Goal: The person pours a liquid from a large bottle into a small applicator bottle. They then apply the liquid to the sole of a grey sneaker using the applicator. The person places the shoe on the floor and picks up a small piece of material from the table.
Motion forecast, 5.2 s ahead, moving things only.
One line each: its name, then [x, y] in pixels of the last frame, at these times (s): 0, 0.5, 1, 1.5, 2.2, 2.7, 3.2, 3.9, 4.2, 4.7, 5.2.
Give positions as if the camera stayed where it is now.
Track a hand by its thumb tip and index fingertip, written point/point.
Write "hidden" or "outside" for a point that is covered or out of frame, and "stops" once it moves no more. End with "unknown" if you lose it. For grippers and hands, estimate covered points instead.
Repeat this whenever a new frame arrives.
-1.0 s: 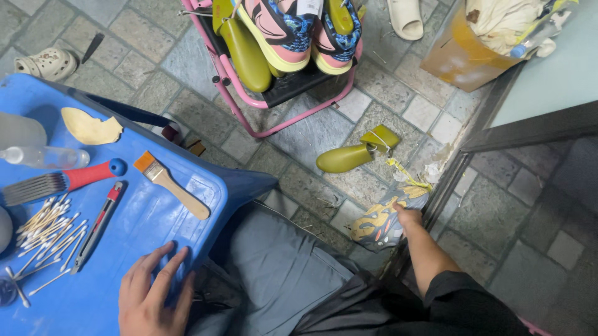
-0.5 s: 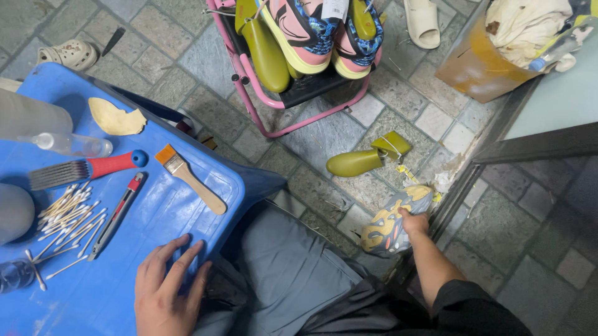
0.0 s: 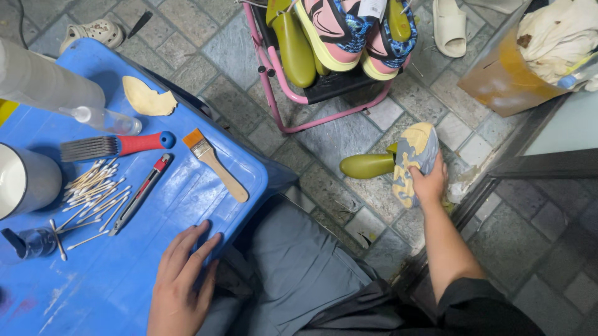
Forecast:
grey sneaker with yellow-patterned sole: [414, 163] [409, 164] [382, 174] stops
pale yellow piece of sole material: [148, 98] [148, 98] [148, 98] [148, 98] [148, 98] [148, 98] [148, 98] [148, 98] [148, 98] [122, 95] [143, 114]
black tapered applicator tool: [14, 242] [14, 242] [14, 242] [14, 242] [14, 242] [14, 242] outside outside stops
small clear cup: [35, 244] [35, 244] [35, 244] [35, 244] [35, 244] outside outside outside [3, 238] stops
left hand: [215, 266]/[217, 237] [212, 265]/[210, 239] [190, 272]/[184, 282] [97, 313]/[111, 314] [42, 240]/outside [41, 236]/outside [36, 239]/outside [19, 224]/outside [11, 233]/outside [67, 252]/[49, 274] outside/[42, 308]
right hand: [408, 168]/[438, 146] [407, 163]/[442, 146] [310, 204]/[319, 199] [178, 251]/[167, 243] [217, 184]/[217, 160] [77, 249]/[50, 203] [8, 230]/outside [111, 255]/[102, 243] [240, 156]/[244, 143] [162, 91]/[169, 72] [191, 125]/[190, 106]

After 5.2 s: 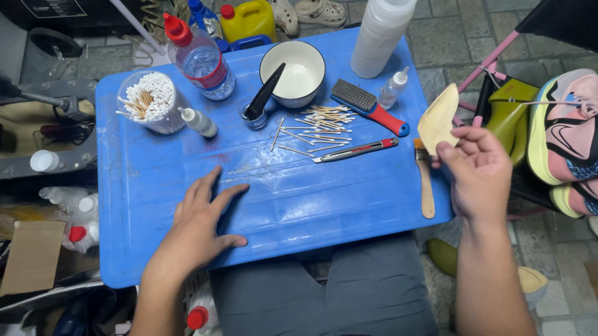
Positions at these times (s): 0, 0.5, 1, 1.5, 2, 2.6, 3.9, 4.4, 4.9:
pale yellow piece of sole material: [438, 119] [317, 206] [297, 218] [298, 220] hidden hidden [205, 227] stops
black tapered applicator tool: [264, 91] [264, 91] [264, 91] [264, 91] [264, 91] [268, 103] hidden hidden hidden
small clear cup: [254, 118] [254, 118] [254, 118] [254, 118] [254, 118] [264, 122] [281, 123] stops
left hand: [245, 245]/[245, 182] [228, 212]/[236, 214] [304, 217]/[293, 197] [292, 209]/[292, 202] [246, 183]/[228, 159] [272, 134]/[242, 93] outside outside [133, 243]/[122, 244]
right hand: [443, 146]/[453, 133] [337, 217]/[333, 209] [308, 237]/[305, 213] [311, 234]/[306, 216] [299, 133]/[313, 98] [260, 98]/[266, 90] unknown

